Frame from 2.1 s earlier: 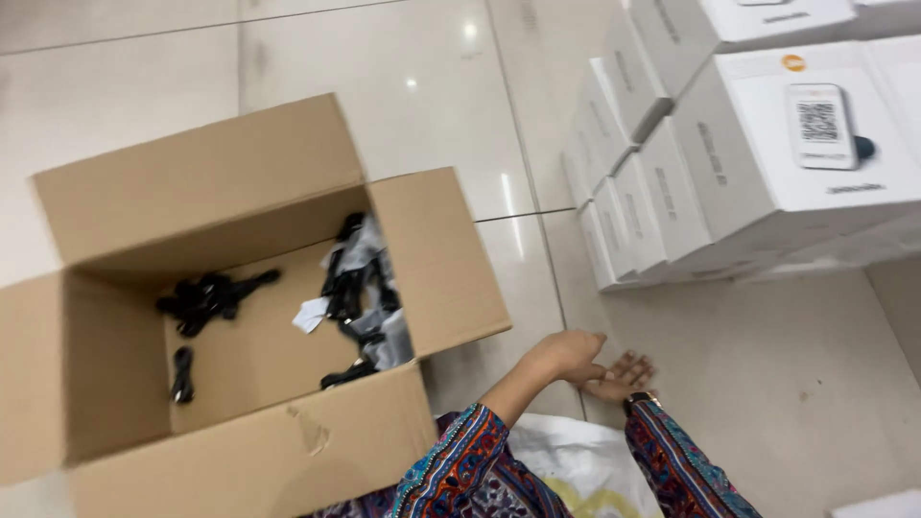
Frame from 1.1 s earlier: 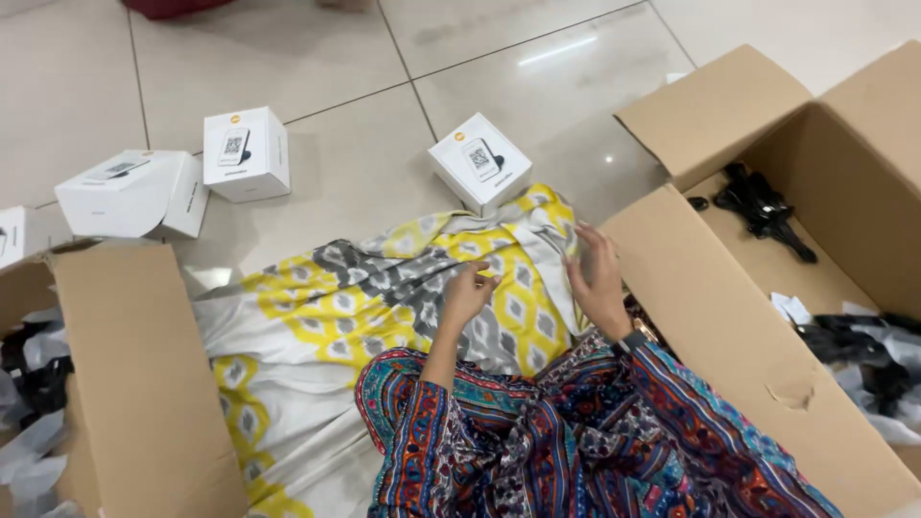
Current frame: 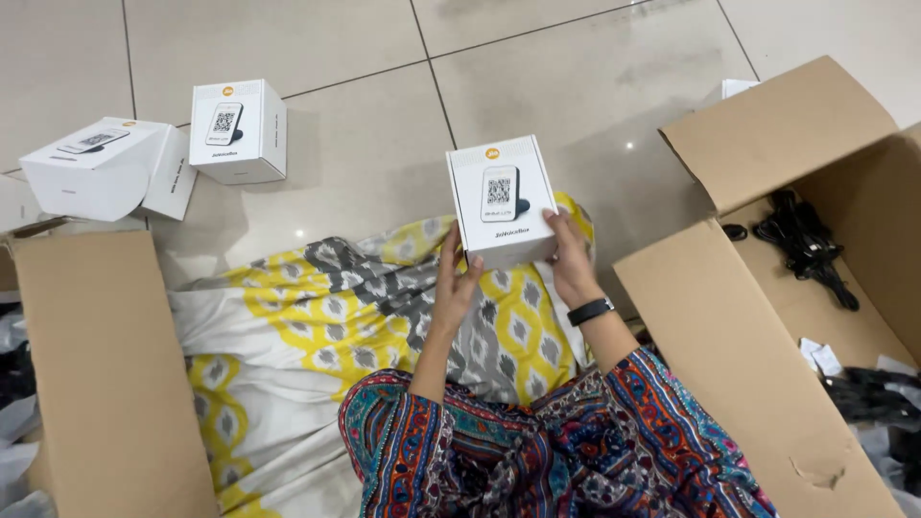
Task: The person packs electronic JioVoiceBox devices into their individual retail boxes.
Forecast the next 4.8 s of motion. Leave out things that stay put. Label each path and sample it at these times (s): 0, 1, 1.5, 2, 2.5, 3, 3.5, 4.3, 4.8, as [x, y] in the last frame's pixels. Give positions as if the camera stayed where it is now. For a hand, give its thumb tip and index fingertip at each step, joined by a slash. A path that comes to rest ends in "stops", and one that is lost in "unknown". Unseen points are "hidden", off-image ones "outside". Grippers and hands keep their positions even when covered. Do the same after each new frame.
white JioVoiceBox retail box: [501, 201] [519, 270] [520, 277] [521, 291] [513, 293] [505, 284] [503, 281] [486, 277] [486, 277]
left hand: [479, 257]/[453, 222] [523, 305]/[537, 306] [538, 308]/[550, 304] [540, 197]/[507, 172] [516, 286]/[500, 238] [506, 295]/[493, 256] [510, 317]/[511, 315] [783, 370]/[776, 360] [826, 336]/[855, 311]
right hand: [548, 215]/[542, 211] [571, 273]/[551, 266] [509, 321]/[510, 309] [510, 341]/[514, 296] [512, 341]/[519, 303] [519, 329]/[518, 305] [551, 393]/[538, 357] [777, 373]/[789, 358] [755, 368]/[756, 361]

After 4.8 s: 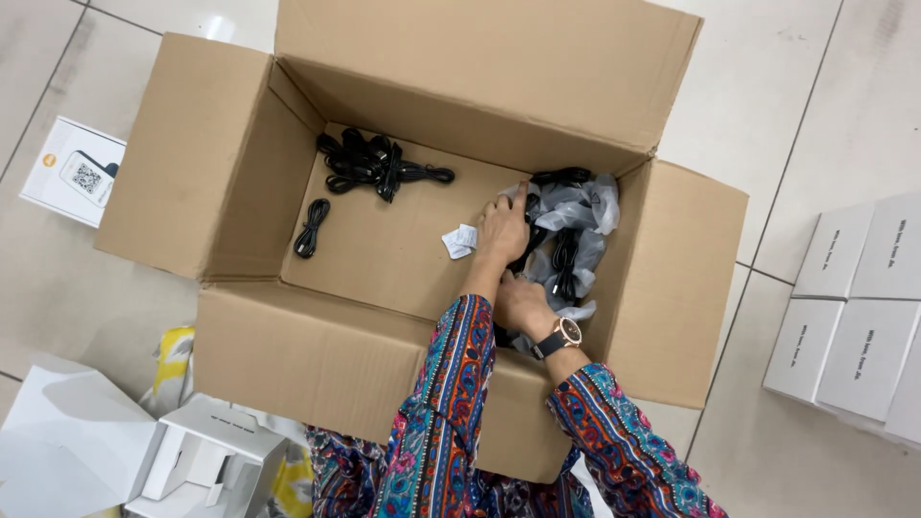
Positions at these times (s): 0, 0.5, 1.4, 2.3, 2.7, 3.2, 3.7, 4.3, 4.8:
white JioVoiceBox retail box: [206, 463] [206, 463] [206, 463] [237, 479] [244, 501] outside outside outside outside
coiled black cable: [530, 210] [512, 204] [191, 416] outside stops
power adapter in translucent wrap: hidden [532, 213] [271, 406] [242, 517] [244, 465] outside outside outside outside
left hand: [520, 218]/[521, 179] [528, 208]/[509, 200] [217, 385]/[232, 375] [283, 481]/[253, 473] outside/[274, 512] outside outside outside outside
right hand: [490, 304]/[493, 290] [488, 309]/[492, 287] [427, 326]/[425, 303] [257, 496]/[235, 498] [259, 480]/[263, 457] outside/[253, 507] outside/[243, 517] outside outside

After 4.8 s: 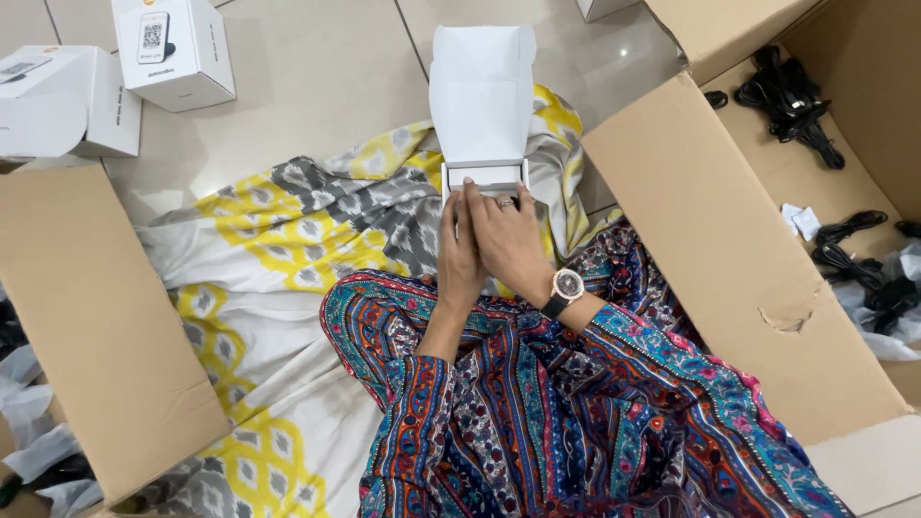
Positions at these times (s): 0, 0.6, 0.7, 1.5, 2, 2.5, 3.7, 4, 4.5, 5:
power adapter in translucent wrap: [484, 217] [476, 216] [442, 213] [494, 210] [493, 207] [488, 202] hidden hidden hidden hidden
left hand: [485, 237]/[461, 193] [471, 232]/[457, 189] [456, 226]/[432, 187] [482, 221]/[490, 188] [483, 221]/[481, 194] [494, 247]/[484, 232] [466, 224]/[456, 168] [473, 172]/[432, 148] [448, 185]/[441, 186] [455, 206]/[450, 192]
right hand: [480, 228]/[472, 181] [486, 231]/[503, 172] [499, 229]/[519, 179] [513, 230]/[516, 222] [507, 248]/[513, 230] [502, 230]/[518, 193] [506, 212]/[501, 179] [503, 215]/[497, 176] [506, 204]/[505, 184] [531, 210]/[554, 181]

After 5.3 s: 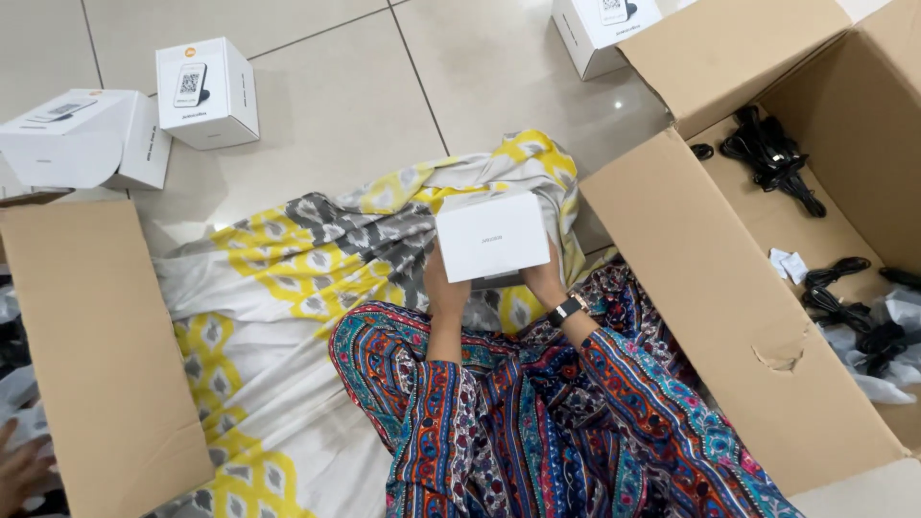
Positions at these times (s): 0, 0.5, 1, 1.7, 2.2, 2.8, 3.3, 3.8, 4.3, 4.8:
white JioVoiceBox retail box: [492, 237] [493, 242] [485, 237] [485, 250] [481, 238] [469, 197] [469, 189] [460, 188] [462, 194] [466, 192]
left hand: [463, 247]/[451, 228] [470, 254]/[446, 231] [404, 306]/[408, 291] [473, 264]/[450, 268] [476, 272]/[453, 265] [445, 191]/[431, 199] [425, 203]/[434, 170] [419, 200]/[425, 170] [421, 199]/[425, 171] [452, 220]/[424, 158]
right hand: [522, 246]/[520, 231] [521, 262]/[523, 244] [563, 226]/[553, 219] [499, 270]/[509, 263] [514, 263]/[510, 265] [502, 191]/[503, 186] [512, 215]/[486, 182] [501, 206]/[488, 173] [508, 192]/[492, 171] [494, 220]/[494, 163]

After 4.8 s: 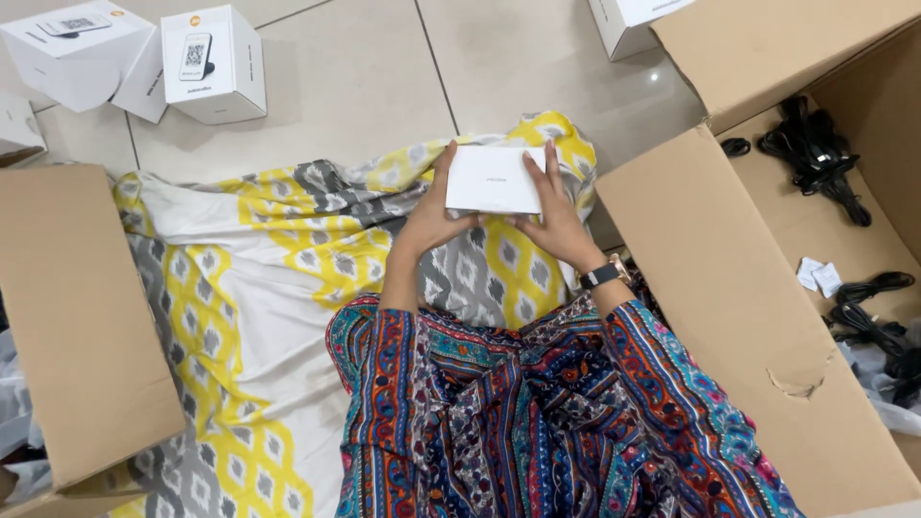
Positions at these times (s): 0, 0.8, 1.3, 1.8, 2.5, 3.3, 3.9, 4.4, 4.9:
white JioVoiceBox retail box: [495, 181] [527, 204] outside outside outside stops
white JioVoiceBox retail box: [633, 23] [633, 23] [633, 23] [633, 23] [633, 23] outside [551, 17] [479, 184] [470, 220]
left hand: [477, 211]/[451, 141] [506, 231]/[463, 186] outside outside [855, 459]/[863, 440] [608, 24]/[588, 25] [519, 90]/[505, 91] [462, 219]/[451, 217] [453, 260]/[464, 264]
right hand: [524, 212]/[528, 150] [571, 209]/[561, 191] outside outside outside [683, 1]/[695, 32] [570, 56]/[605, 64] [513, 198]/[503, 202] [543, 256]/[518, 260]

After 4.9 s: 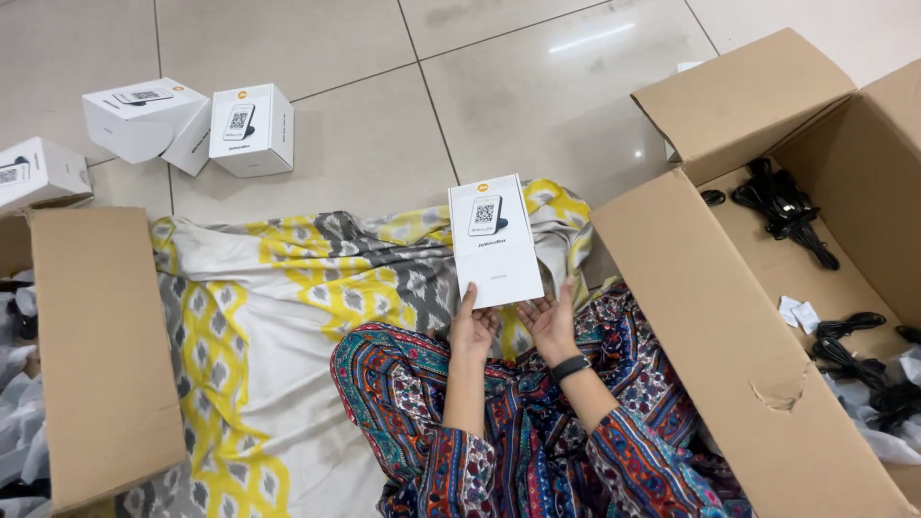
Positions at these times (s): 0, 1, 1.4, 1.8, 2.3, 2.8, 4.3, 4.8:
white JioVoiceBox retail box: [492, 237] [516, 246] [514, 249] [513, 251] [508, 245] [524, 248] stops
coiled black cable: hidden hidden hidden hidden hidden hidden [816, 271] [527, 233]
power adapter in translucent wrap: hidden hidden hidden hidden hidden hidden [791, 354] [864, 344]
left hand: [471, 285]/[480, 292] [507, 197]/[482, 166] [509, 268]/[497, 213] [508, 273]/[496, 224] [504, 273]/[503, 277] [726, 286]/[729, 277] [817, 284]/[805, 280] [527, 244]/[523, 226]
right hand: [554, 283]/[530, 289] [504, 308]/[511, 258] [500, 309]/[515, 275] [502, 308]/[514, 275] [536, 319]/[532, 299] [837, 327]/[846, 315] [803, 343]/[812, 344] outside

